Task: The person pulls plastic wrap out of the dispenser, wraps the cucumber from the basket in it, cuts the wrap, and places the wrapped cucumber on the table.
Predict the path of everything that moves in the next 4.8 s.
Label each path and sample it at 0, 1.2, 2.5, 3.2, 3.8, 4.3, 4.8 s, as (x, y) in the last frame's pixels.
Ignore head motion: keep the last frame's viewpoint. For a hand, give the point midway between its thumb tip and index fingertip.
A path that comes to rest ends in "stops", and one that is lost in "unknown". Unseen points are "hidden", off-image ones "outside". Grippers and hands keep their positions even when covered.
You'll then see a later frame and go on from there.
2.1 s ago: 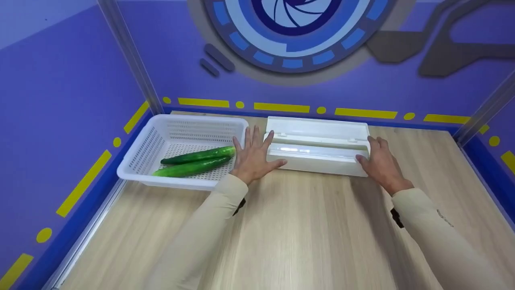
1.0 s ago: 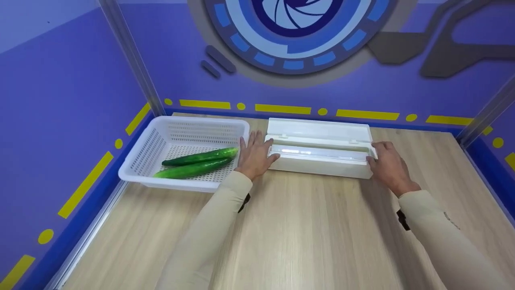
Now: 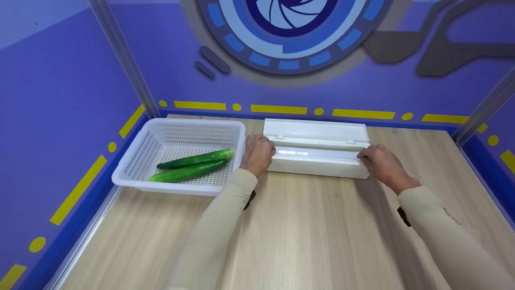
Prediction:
clear plastic wrap: (316, 155) (318, 150) (319, 149) (321, 148) (322, 147) stops
left hand: (276, 155) (278, 146) (282, 147) stops
right hand: (363, 163) (361, 153) (366, 153) (369, 148) (371, 147) (373, 148) (376, 146)

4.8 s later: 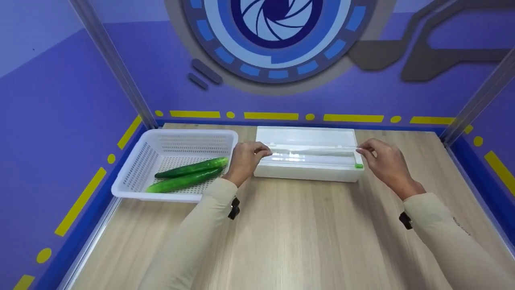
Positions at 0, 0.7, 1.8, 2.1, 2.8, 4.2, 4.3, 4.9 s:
clear plastic wrap: (312, 154) (312, 154) (312, 151) (313, 148) (313, 145) (311, 187) (311, 190) (310, 193)
left hand: (274, 153) (273, 155) (273, 149) (271, 145) (268, 140) (270, 205) (270, 209) (270, 215)
right hand: (362, 152) (362, 153) (365, 148) (367, 145) (371, 142) (362, 211) (360, 216) (361, 223)

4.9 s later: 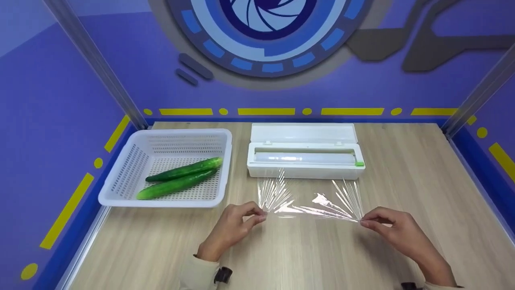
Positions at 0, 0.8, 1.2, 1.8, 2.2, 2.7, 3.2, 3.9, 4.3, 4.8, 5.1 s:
clear plastic wrap: (310, 195) (312, 200) (311, 201) (308, 204) stops
left hand: (268, 220) (267, 228) (267, 232) (271, 234) (272, 231) (270, 235) (274, 228) (273, 227) (272, 227) (263, 225) (249, 208)
right hand: (364, 225) (375, 228) (373, 234) (355, 237) (352, 235) (352, 237) (350, 227) stops

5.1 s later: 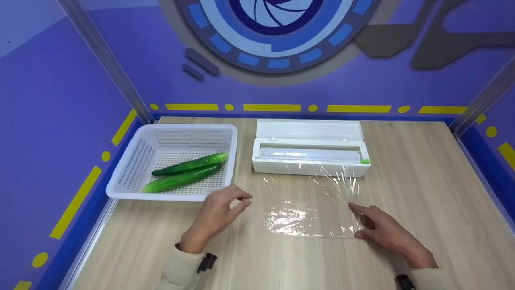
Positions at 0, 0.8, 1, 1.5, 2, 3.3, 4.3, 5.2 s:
green cucumber: (183, 180) (182, 179) (182, 179) (185, 182) (185, 182) (201, 162) (266, 174) (305, 199)
left hand: (253, 203) (192, 177) (192, 180) (192, 183) (194, 183) (209, 163) (275, 178) (315, 203)

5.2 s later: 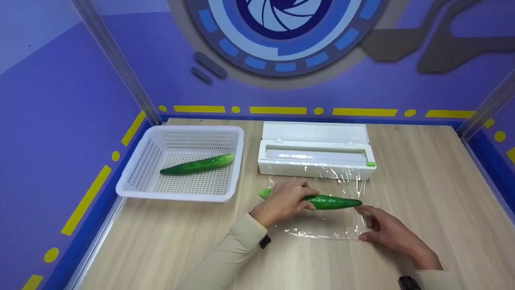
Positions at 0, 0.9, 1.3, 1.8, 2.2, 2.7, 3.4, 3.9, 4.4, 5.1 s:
green cucumber: (311, 201) (320, 208) stops
left hand: (320, 205) (329, 212) stops
right hand: (358, 224) (358, 223) (358, 223) (360, 222) (367, 224) (370, 232) (363, 225) (375, 218) (370, 204) (375, 214)

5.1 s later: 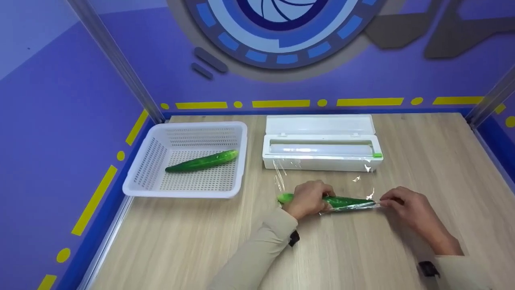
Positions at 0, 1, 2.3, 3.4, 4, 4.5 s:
left hand: (335, 206) (335, 207) (336, 207) (288, 222) (289, 215) (281, 211)
right hand: (382, 205) (377, 199) (364, 210) (364, 211) (362, 210) (361, 215)

